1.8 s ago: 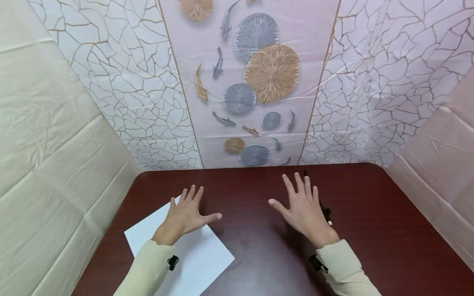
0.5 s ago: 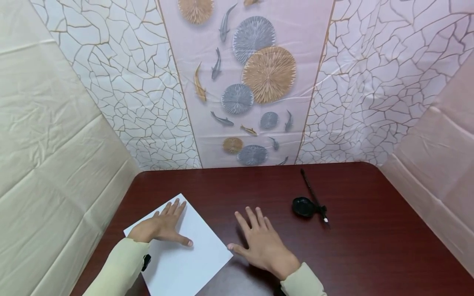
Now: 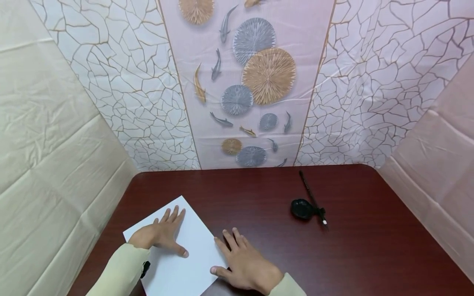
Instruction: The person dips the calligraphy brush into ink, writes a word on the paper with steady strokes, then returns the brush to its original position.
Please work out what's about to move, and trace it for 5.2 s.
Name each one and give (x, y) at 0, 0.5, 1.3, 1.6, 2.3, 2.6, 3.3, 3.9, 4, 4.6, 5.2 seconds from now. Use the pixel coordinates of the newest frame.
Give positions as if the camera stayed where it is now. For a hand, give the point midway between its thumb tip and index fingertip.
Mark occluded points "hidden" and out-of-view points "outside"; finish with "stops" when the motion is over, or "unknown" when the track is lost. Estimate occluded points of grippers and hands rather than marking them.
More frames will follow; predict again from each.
white sheet of paper: (179, 247) (182, 248) (192, 248) (197, 247) (208, 245) (213, 246) (225, 243) (235, 243) (237, 242) (245, 238) (245, 229)
left hand: (191, 230) (195, 231) (205, 228) (208, 228) (213, 224) (216, 224) (213, 225) (214, 237) (214, 240) (221, 244) (222, 236)
right hand: (218, 251) (217, 256) (223, 258) (225, 257) (230, 252) (235, 253) (243, 251) (256, 249) (258, 248) (267, 243) (282, 206)

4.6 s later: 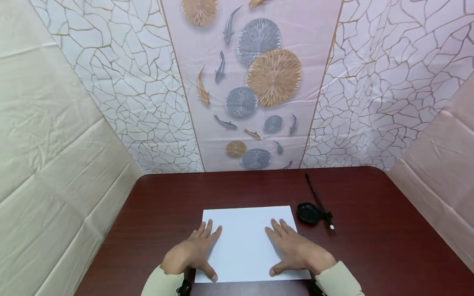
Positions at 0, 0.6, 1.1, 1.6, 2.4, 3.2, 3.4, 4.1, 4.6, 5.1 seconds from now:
white sheet of paper: (250, 243) (250, 233) (250, 232) (250, 229) (250, 228) (251, 224) (251, 224) (251, 224) (251, 224) (255, 227)
black calligraphy brush: (319, 201) (319, 201) (319, 201) (319, 201) (332, 181) (342, 177) (338, 178) (330, 179) (328, 180) (322, 182)
left hand: (226, 249) (227, 241) (226, 240) (226, 236) (227, 234) (220, 229) (219, 229) (220, 229) (220, 232) (224, 238)
right hand: (272, 249) (288, 211) (324, 191) (323, 203) (331, 184) (333, 184) (329, 186) (324, 187) (322, 189) (318, 191)

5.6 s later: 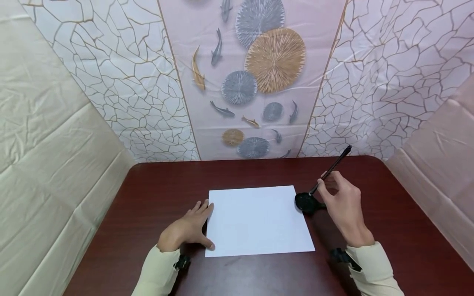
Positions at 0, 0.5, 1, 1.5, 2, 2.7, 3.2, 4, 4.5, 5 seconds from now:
black calligraphy brush: (329, 171) (324, 170) (301, 158) (257, 171) (241, 175) (235, 180) (235, 183) (237, 184) (237, 179) (237, 180)
right hand: (323, 180) (318, 178) (293, 169) (252, 180) (238, 182) (233, 183) stops

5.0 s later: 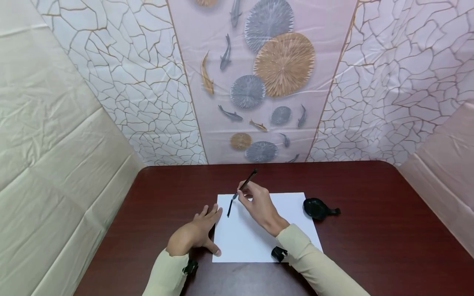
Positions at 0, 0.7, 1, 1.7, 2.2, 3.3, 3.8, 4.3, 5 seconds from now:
black calligraphy brush: (244, 184) (250, 194) (251, 195) (251, 184) (255, 180) (261, 185) (259, 190) (264, 199) (266, 184)
right hand: (243, 190) (249, 201) (250, 202) (251, 188) (253, 186) (259, 190) (258, 195) (262, 206) (265, 188)

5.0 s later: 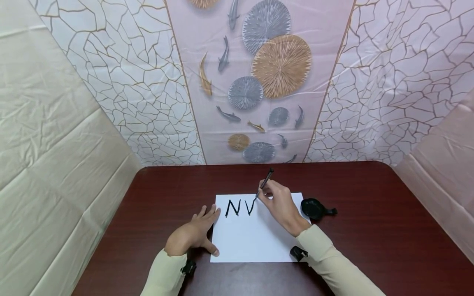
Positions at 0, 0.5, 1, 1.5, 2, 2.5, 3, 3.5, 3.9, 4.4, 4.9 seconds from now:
black calligraphy brush: (264, 184) (268, 182) (273, 181) (272, 183) (270, 189) (269, 196) (280, 185) (280, 183) (279, 184) (279, 194) (281, 188)
right hand: (263, 189) (265, 186) (269, 185) (269, 188) (268, 194) (269, 204) (275, 191) (277, 187) (276, 189) (277, 200) (278, 192)

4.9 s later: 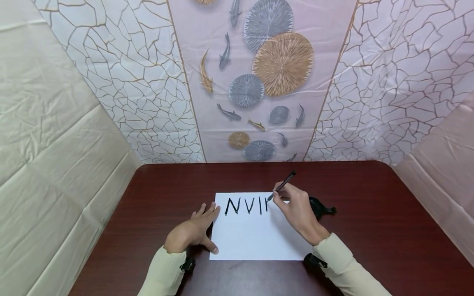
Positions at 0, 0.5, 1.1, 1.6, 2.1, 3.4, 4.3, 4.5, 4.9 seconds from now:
black calligraphy brush: (281, 187) (280, 182) (281, 183) (286, 183) (288, 184) (285, 182) (300, 176) stops
right hand: (278, 191) (276, 186) (278, 187) (284, 187) (287, 190) (282, 190) (296, 180) stops

